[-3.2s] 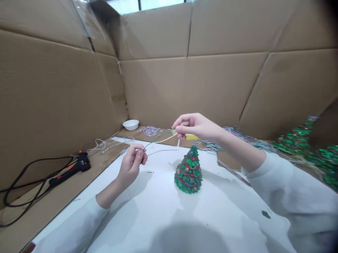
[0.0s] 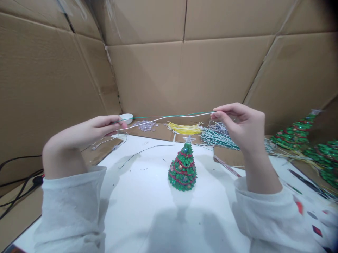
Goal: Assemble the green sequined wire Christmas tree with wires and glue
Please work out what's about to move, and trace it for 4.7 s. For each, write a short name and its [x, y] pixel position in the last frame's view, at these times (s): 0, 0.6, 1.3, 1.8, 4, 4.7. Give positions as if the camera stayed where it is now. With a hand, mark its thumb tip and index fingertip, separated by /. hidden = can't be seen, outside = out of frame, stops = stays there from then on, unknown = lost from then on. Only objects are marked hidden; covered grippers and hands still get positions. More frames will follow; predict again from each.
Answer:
green and white wire pair: [168, 117] [164, 114] [161, 114] [162, 113] [166, 118] [166, 122]
left hand: [124, 125]/[127, 130] [114, 118]/[115, 126] [112, 114]/[116, 110] [112, 112]/[113, 112] [121, 127]/[121, 126] [126, 127]/[124, 128]
right hand: [217, 113]/[214, 113] [217, 113]/[218, 113] [213, 117]/[211, 119] [214, 114]/[213, 115] [214, 115]/[215, 116] [209, 120]/[210, 122]

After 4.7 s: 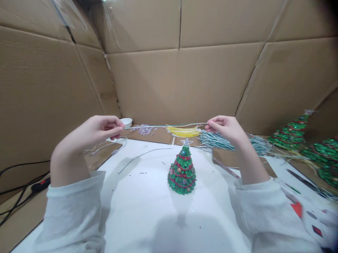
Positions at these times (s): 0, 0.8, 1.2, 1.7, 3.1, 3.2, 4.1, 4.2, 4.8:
green and white wire pair: [165, 126] [170, 126] [170, 125] [168, 127] [179, 136] [181, 136] [181, 132] [184, 131] [191, 127]
left hand: [125, 131]/[124, 133] [132, 132]/[134, 134] [136, 130]/[135, 132] unknown
right hand: [206, 123]/[207, 124] [210, 122]/[207, 121] [208, 127]/[206, 128] [194, 137]/[194, 144] [191, 134]/[187, 138] [192, 132]/[192, 140] [188, 133]/[186, 134] [191, 131]/[185, 132] [197, 128]/[193, 132]

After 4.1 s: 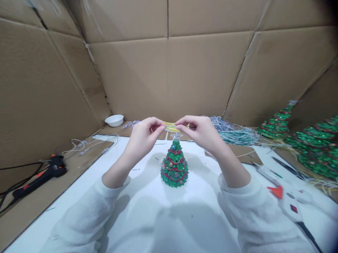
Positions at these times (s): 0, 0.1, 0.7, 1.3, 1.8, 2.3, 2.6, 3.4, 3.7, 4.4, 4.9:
green sequined Christmas tree: [175, 164] [175, 164] [175, 164] [175, 164] [175, 164] [175, 163] [177, 168] [172, 171] [173, 169] [172, 162] [168, 163]
green and white wire pair: [171, 127] [174, 126] [180, 121] [180, 123] [183, 138] [180, 136] [178, 134] hidden hidden hidden hidden
left hand: [166, 127]/[166, 129] [170, 124]/[171, 126] [177, 121]/[177, 122] [177, 124]/[177, 124] [181, 138]/[180, 137] [180, 133]/[178, 134] [177, 129]/[175, 130] [177, 127]/[175, 130] [177, 127]/[175, 129] [178, 131]/[177, 134] [178, 138]/[178, 139]
right hand: [177, 127]/[175, 129] [180, 125]/[175, 126] [185, 122]/[182, 126] [188, 123]/[188, 128] [189, 144]/[192, 149] [186, 141]/[189, 147] [181, 139]/[184, 145] [178, 136]/[176, 141] [179, 139]/[178, 144] [178, 136]/[179, 137] [177, 142]/[177, 142]

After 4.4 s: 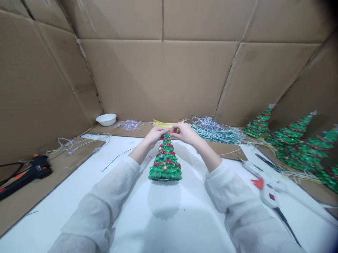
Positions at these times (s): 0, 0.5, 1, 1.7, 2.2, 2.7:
green sequined Christmas tree: [165, 160] [161, 162] [160, 163] [161, 163] [155, 162] [155, 163]
left hand: [171, 129]/[170, 133] [171, 137]/[172, 138] [170, 140]/[170, 139] [156, 170]/[147, 171] [129, 169]/[128, 161] [147, 176]/[150, 172]
right hand: [172, 135]/[173, 136] [170, 140]/[170, 141] [170, 145]/[170, 144] [168, 147]/[169, 146] stops

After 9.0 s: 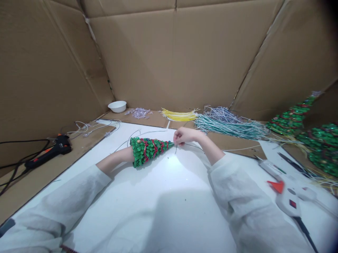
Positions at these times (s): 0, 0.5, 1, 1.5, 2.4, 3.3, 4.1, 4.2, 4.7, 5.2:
green sequined Christmas tree: [148, 150] [147, 150] [147, 151] [138, 153] [139, 152] [140, 152] [145, 149] stops
green and white wire pair: [193, 145] [195, 150] [197, 154] [199, 159] [194, 159] [190, 160] [189, 155] [189, 155] [187, 155] [186, 152]
right hand: [177, 144]/[176, 144] [176, 145]/[175, 148] [177, 145]/[174, 146] [169, 146]/[167, 146] [167, 144]/[165, 147] [169, 147]/[168, 147] [172, 143]/[170, 144] [172, 144]/[171, 144] [173, 145]/[171, 144] [175, 147]/[174, 150]

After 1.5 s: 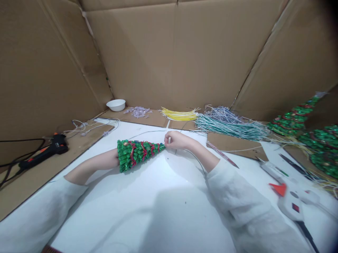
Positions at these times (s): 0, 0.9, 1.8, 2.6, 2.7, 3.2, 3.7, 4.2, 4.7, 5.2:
green sequined Christmas tree: [136, 153] [138, 153] [138, 153] [144, 150] stops
green and white wire pair: [200, 160] [195, 160] [190, 161] [189, 156] [189, 156] [187, 156] [186, 153] [191, 148] [176, 149] [176, 149]
left hand: [133, 162]/[139, 159] [137, 154]/[142, 152] [136, 153]/[142, 150] [144, 149]/[150, 147] [144, 149]/[150, 147] [144, 150]/[150, 148] stops
right hand: [169, 146]/[167, 147] [167, 145]/[164, 147] [168, 147]/[168, 148] [172, 144]/[170, 145] [172, 145]/[171, 144] [173, 146]/[171, 145] [174, 148]/[173, 150] [176, 146]/[175, 148] stops

